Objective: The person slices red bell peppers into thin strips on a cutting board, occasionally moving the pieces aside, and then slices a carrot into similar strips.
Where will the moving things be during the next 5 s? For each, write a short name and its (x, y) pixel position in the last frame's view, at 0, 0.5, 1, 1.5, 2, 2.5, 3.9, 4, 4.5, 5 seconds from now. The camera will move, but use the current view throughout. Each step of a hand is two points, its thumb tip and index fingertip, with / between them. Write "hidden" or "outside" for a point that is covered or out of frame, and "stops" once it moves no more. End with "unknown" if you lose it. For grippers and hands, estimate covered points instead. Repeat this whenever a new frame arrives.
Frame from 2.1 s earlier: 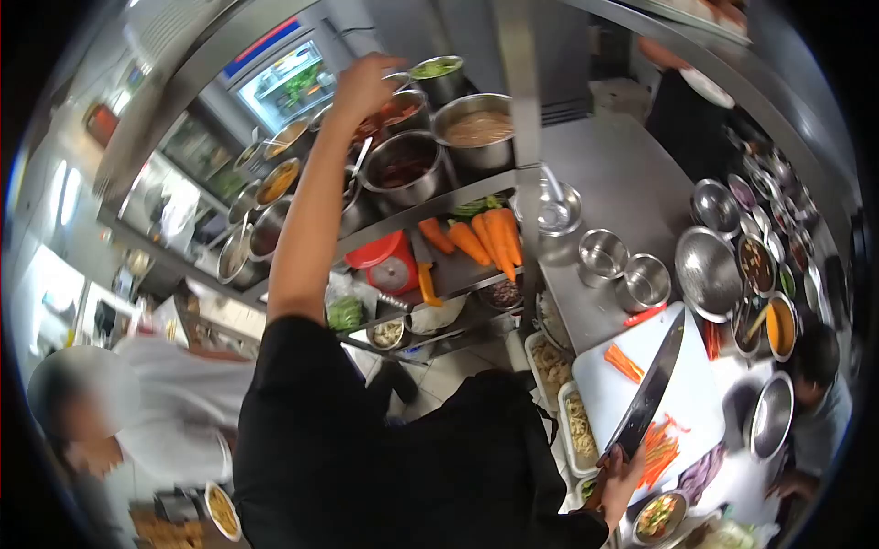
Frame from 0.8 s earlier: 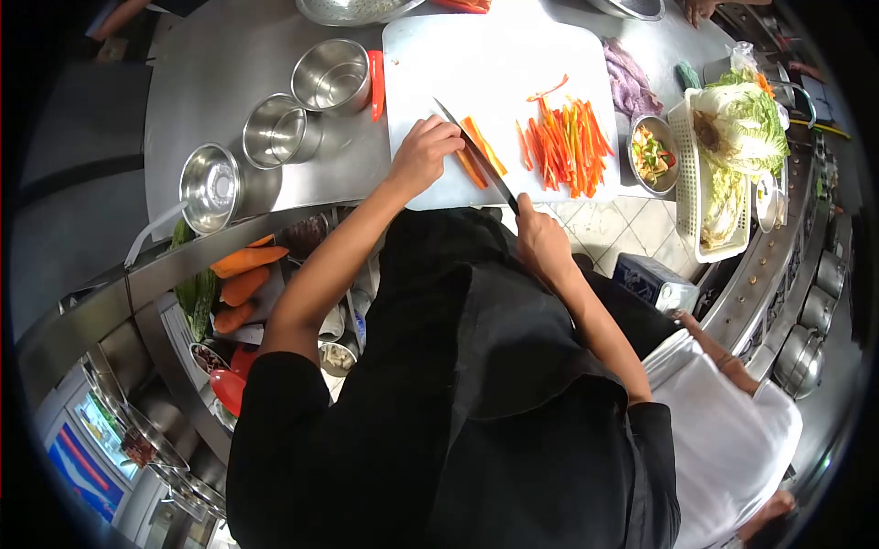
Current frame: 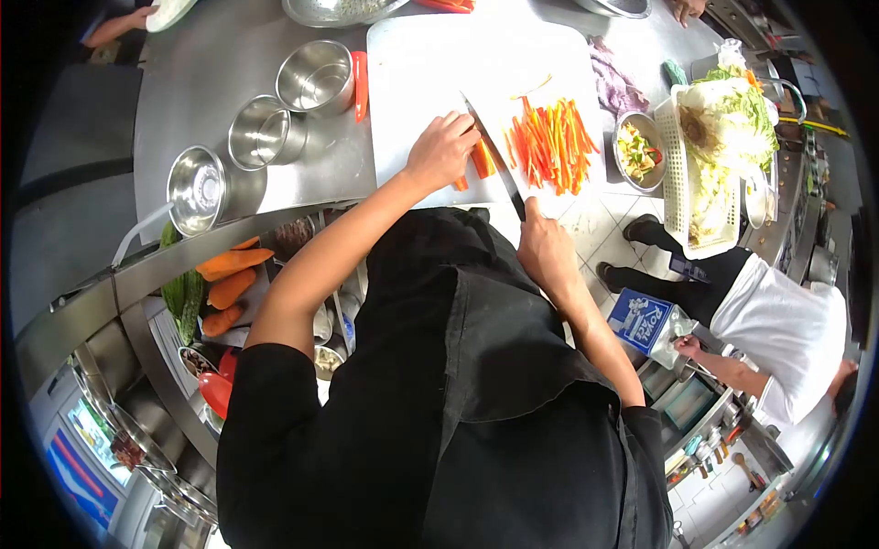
large kitchen knife with wooden handle: (507, 180) (489, 143) (486, 140) (476, 133) (483, 151) (503, 137) (495, 162) (494, 161) (491, 149) (488, 141)
right hand: (524, 227)/(532, 209) (507, 189)/(510, 172) (505, 188)/(507, 176) (499, 173)/(503, 165) (502, 193)/(509, 177) (514, 178)/(521, 165) (514, 212)/(519, 203) (513, 211)/(519, 201) (514, 196)/(520, 183) (507, 181)/(511, 168)

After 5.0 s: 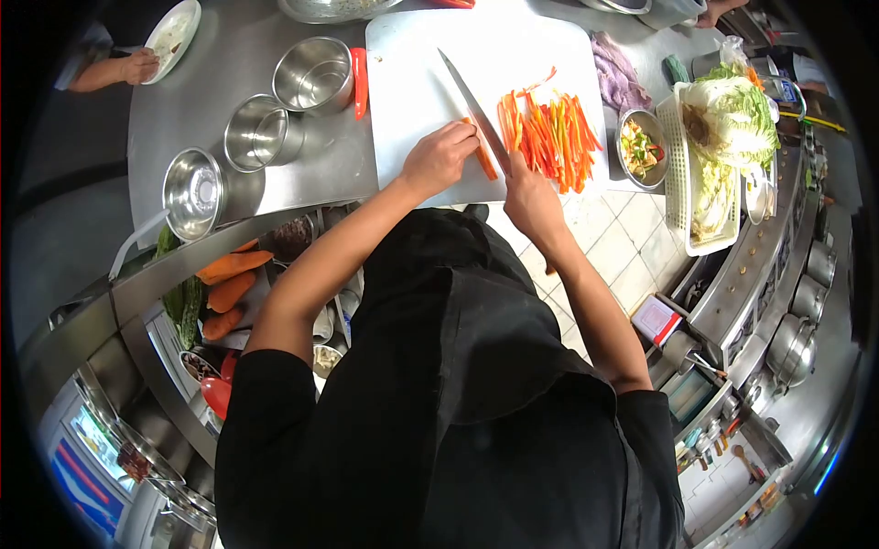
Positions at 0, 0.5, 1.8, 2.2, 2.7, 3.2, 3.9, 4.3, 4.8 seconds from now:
large kitchen knife with wooden handle: (492, 139) (493, 149) (495, 151) (492, 155) (492, 158) (521, 151) (540, 156) (522, 176) (542, 144)
wide red bell pepper piece: (361, 82) (361, 82) (361, 82) (361, 82) (361, 82) (361, 82) (361, 82) (364, 86) (447, 103)
left hand: (463, 151)/(476, 144) (462, 152)/(474, 147) (463, 150)/(471, 146) (464, 150)/(472, 144) (464, 151)/(471, 148) (467, 150)/(478, 146) (540, 164)/(547, 155) (383, 48)/(378, 41) (446, 121)/(459, 117)
right hand: (511, 180)/(515, 167) (510, 191)/(517, 176) (512, 193)/(519, 180) (509, 199)/(517, 186) (511, 203)/(519, 186) (526, 187)/(536, 172) (553, 196)/(568, 189) (537, 221)/(545, 207) (543, 199)/(558, 185)

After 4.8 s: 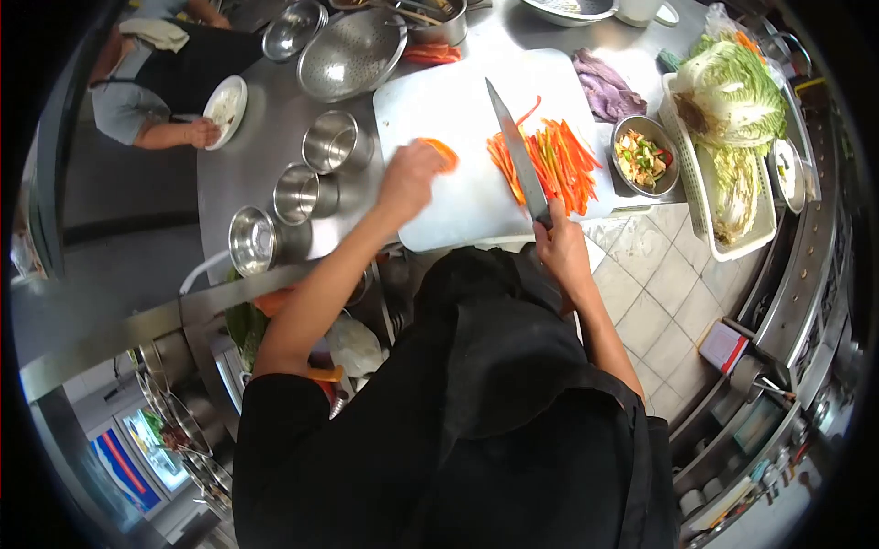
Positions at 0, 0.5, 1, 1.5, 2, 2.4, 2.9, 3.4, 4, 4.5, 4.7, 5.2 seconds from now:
large kitchen knife with wooden handle: (526, 173) (491, 183) (491, 202) (498, 199) (501, 212) (496, 206) (505, 192) (497, 194) (532, 172) (503, 197) stops
wide red bell pepper piece: (435, 154) (437, 180) (441, 177) (435, 167) (432, 166) (430, 167) (426, 176) (431, 178) (431, 178) (454, 179) (454, 178) (497, 204)
small red pepper end piece: hidden hidden hidden hidden hidden hidden (452, 139) (455, 143) (438, 103) (433, 116) stops
left hand: (433, 169)/(443, 164) (412, 200)/(424, 186) (425, 185)/(432, 182) (424, 184)/(440, 164) (414, 186)/(422, 176) (417, 186)/(427, 176) (416, 162)/(420, 150) (450, 146)/(457, 146) (439, 113)/(437, 102) (446, 192)/(441, 176) (437, 188)/(445, 172) (474, 206)/(488, 202)
right hand: (536, 225)/(548, 209) (516, 227)/(520, 208) (521, 237)/(520, 220) (541, 234)/(528, 212) (538, 250)/(538, 237) (527, 244)/(526, 216) (521, 240)/(528, 220) (516, 234)/(522, 213) (546, 218)/(550, 205) (531, 254)/(538, 239) (527, 242)/(532, 221) (520, 242)/(522, 225)

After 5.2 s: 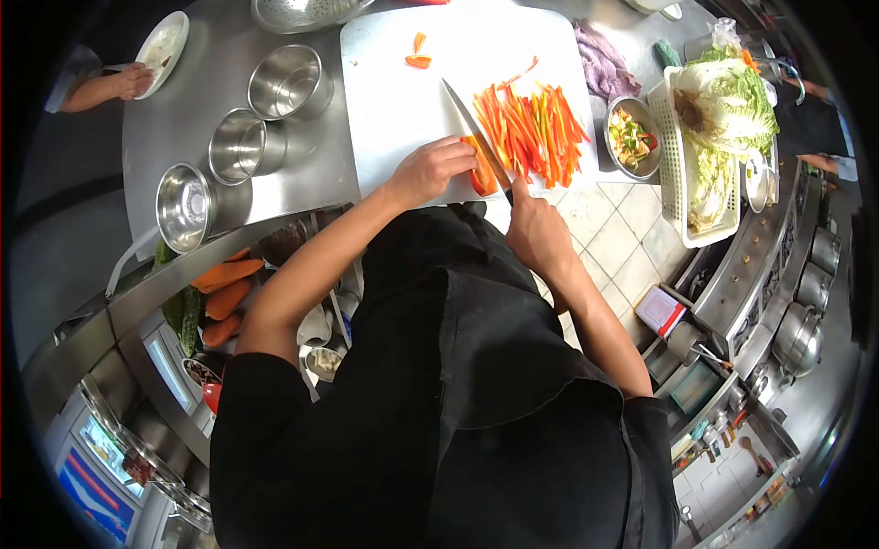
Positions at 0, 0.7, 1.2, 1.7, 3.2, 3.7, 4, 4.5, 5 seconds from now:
large kitchen knife with wooden handle: (494, 163) (480, 143) (490, 173) (485, 166) (476, 171) (465, 158) (468, 167) (458, 153) (464, 162)
wide red bell pepper piece: (479, 166) (477, 165) (476, 163) (474, 165) (467, 168) (463, 166) stops
left hand: (456, 167)/(473, 164) (454, 170)/(469, 164) (455, 164)/(466, 164) (458, 166)/(465, 166) (445, 166)/(454, 164) (442, 167)/(453, 161) (439, 169)/(448, 165) stops
right hand: (515, 215)/(517, 197) (507, 198)/(510, 181) (515, 232)/(520, 219) (508, 224)/(513, 210) (506, 229)/(507, 211) (494, 213)/(495, 197) (500, 227)/(499, 209) (488, 209)/(489, 182) (494, 216)/(495, 197)

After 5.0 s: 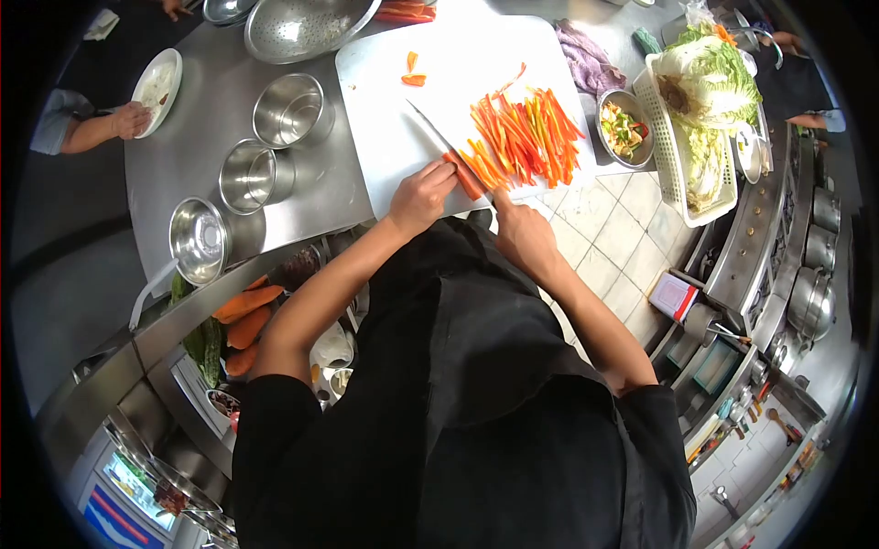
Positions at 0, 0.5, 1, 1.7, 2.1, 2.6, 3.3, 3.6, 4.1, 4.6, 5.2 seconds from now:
large kitchen knife with wooden handle: (470, 172) (487, 153) (519, 146) (518, 170) (487, 198) (510, 168) (488, 181) (481, 183) (542, 167) (505, 180) (472, 182)
narrow red bell pepper piece: hidden hidden hidden (430, 7) (421, 14) (434, 68) (413, 155) (409, 158) (409, 159) (409, 159) (441, 166)
small red pepper end piece: (413, 80) (413, 80) (413, 80) (413, 80) (413, 80) (413, 80) (413, 80) (413, 80) (420, 73) (372, 67) (372, 67)
left hand: (443, 184)/(453, 178) (443, 194)/(457, 182) (475, 178)/(498, 160) (461, 66)/(476, 51) (408, 11)/(413, 12) (411, 82)/(427, 79) (403, 169)/(427, 140) (409, 163)/(411, 150) (437, 89)/(443, 81) (393, 128)/(391, 98) (430, 169)/(436, 155)
right hand: (504, 220)/(502, 202) (504, 198)/(511, 179) (549, 198)/(553, 174) (548, 220)/(553, 192) (531, 249)/(529, 225) (538, 229)/(541, 207) (536, 228)/(531, 210) (509, 219)/(509, 190) (551, 227)/(552, 208) (528, 234)/(534, 219) (504, 229)/(509, 209)

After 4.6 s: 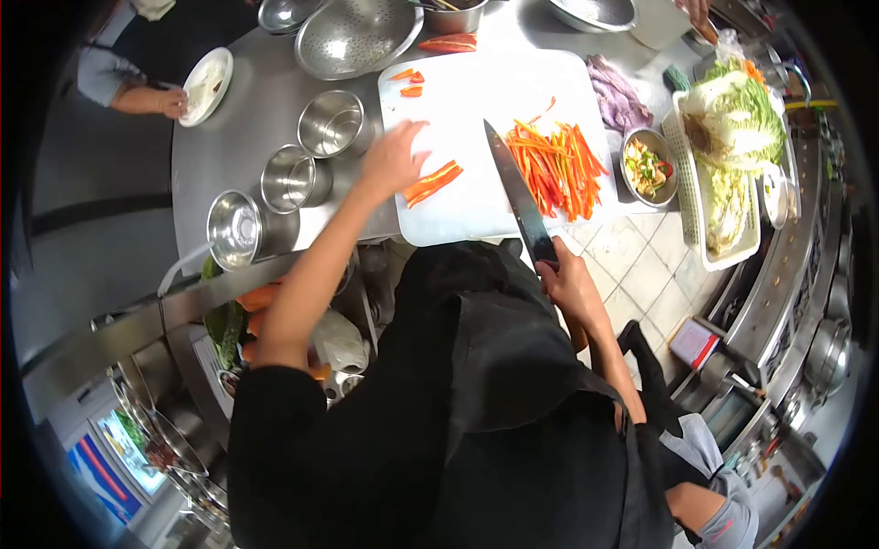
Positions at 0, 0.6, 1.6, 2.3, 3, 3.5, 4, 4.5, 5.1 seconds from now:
large kitchen knife with wooden handle: (525, 210) (493, 209) (500, 200) (494, 199) (492, 197) (486, 188) (486, 186) (485, 181) (486, 201)
narrow red bell pepper piece: (433, 183) (464, 191) (482, 203) (481, 202) (482, 199) (481, 200) (480, 202) (482, 201) (473, 205)
left hand: (425, 151)/(425, 123) (455, 193)/(462, 180) (463, 190)/(481, 187) (458, 195)/(472, 192) stops
right hand: (541, 264)/(550, 249) (519, 257)/(526, 238) (526, 247)/(531, 231) (514, 246)/(524, 229) (520, 249)/(521, 233) (511, 244)/(512, 229) (509, 239)/(511, 223) (508, 223)/(512, 212) (505, 249)/(508, 233)

